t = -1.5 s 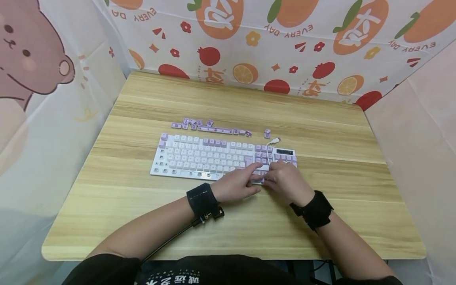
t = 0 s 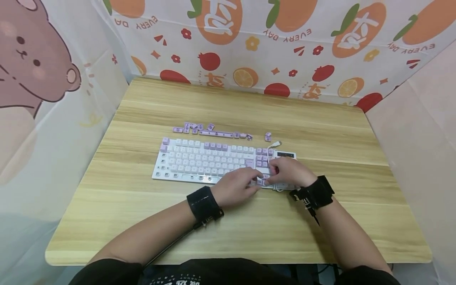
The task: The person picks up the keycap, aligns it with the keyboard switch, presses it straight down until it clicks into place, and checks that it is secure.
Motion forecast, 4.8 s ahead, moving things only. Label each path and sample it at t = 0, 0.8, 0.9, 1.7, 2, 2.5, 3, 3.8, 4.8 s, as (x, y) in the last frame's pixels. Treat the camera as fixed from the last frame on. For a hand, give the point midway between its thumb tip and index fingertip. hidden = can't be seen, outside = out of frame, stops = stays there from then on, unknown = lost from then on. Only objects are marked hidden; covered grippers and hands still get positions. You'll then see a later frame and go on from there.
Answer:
small purple keycap: (268, 139) (268, 139) (268, 139) hidden hidden (263, 135) (258, 142) (250, 148) (248, 157)
left hand: (250, 183) (232, 175) (232, 175) (233, 178) (233, 177) (231, 174) (232, 174) (238, 153) (238, 161)
right hand: (260, 181) (253, 161) (252, 154) (251, 138) (252, 138) (249, 136) (242, 141) (236, 151) (234, 160)

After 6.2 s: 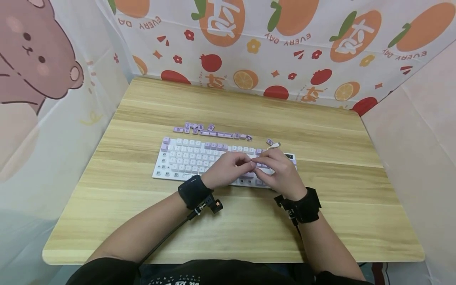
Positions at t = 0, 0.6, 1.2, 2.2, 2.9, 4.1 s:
small purple keycap: (254, 162) (270, 177) (271, 182) stops
left hand: (243, 167) (244, 174) (244, 178) (244, 180) stops
right hand: (241, 166) (257, 179) (258, 185) stops

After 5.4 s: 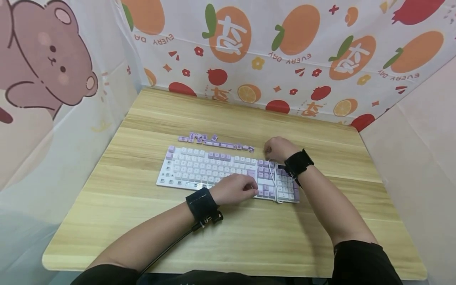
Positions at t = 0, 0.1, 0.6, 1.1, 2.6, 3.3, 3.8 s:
small purple keycap: hidden hidden (265, 147) (256, 148) (249, 148) (248, 153) (250, 161)
left hand: (246, 194) (246, 194) (246, 194) (241, 174) (232, 148) (234, 150) (238, 157)
right hand: (254, 155) (255, 156) (252, 148) (243, 145) (240, 148) (236, 154) (237, 162)

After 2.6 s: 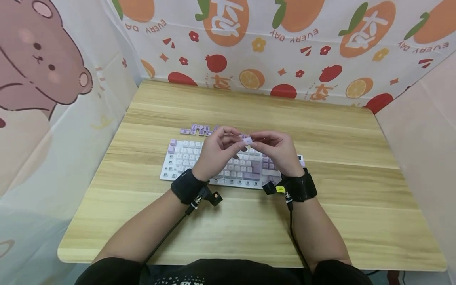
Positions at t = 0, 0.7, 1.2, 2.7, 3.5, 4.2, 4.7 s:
small purple keycap: (247, 140) (247, 146) (249, 154) (253, 179) (255, 182) stops
left hand: (229, 140) (232, 143) (238, 149) (242, 181) (241, 180) (242, 183) (241, 184)
right hand: (239, 140) (235, 147) (236, 155) (243, 185) (248, 180) (249, 182) (243, 153)

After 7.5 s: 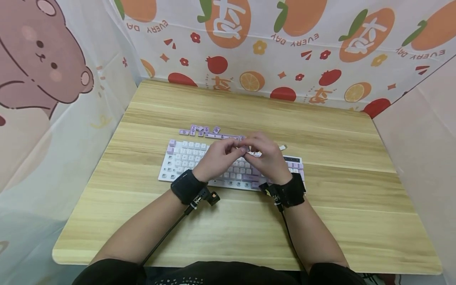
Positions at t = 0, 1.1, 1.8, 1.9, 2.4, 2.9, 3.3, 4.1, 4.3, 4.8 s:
small purple keycap: (246, 149) (249, 163) (246, 184) stops
left hand: (234, 150) (232, 157) (232, 159) (232, 160) (233, 162) stops
right hand: (228, 149) (236, 165) (234, 186) (233, 186) (235, 186) (238, 182) (238, 183) (233, 158) (232, 144) (232, 139)

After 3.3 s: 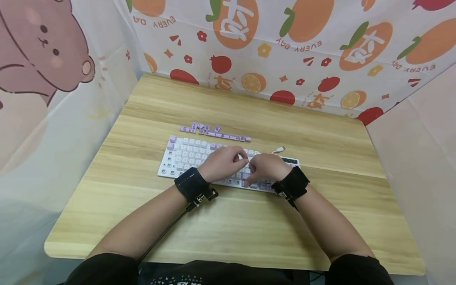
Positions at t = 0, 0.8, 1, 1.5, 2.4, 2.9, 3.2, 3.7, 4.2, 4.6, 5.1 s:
small purple keycap: (248, 139) (248, 139) (248, 139) (248, 140) (248, 140) (245, 140) (244, 141) (248, 148) stops
left hand: (235, 161) (236, 163) (235, 163) (235, 164) (236, 165) (231, 159) (233, 153) (238, 149) stops
right hand: (238, 181) (235, 157) (234, 144) (233, 138) (234, 140) (232, 142) (234, 144) (237, 147) stops

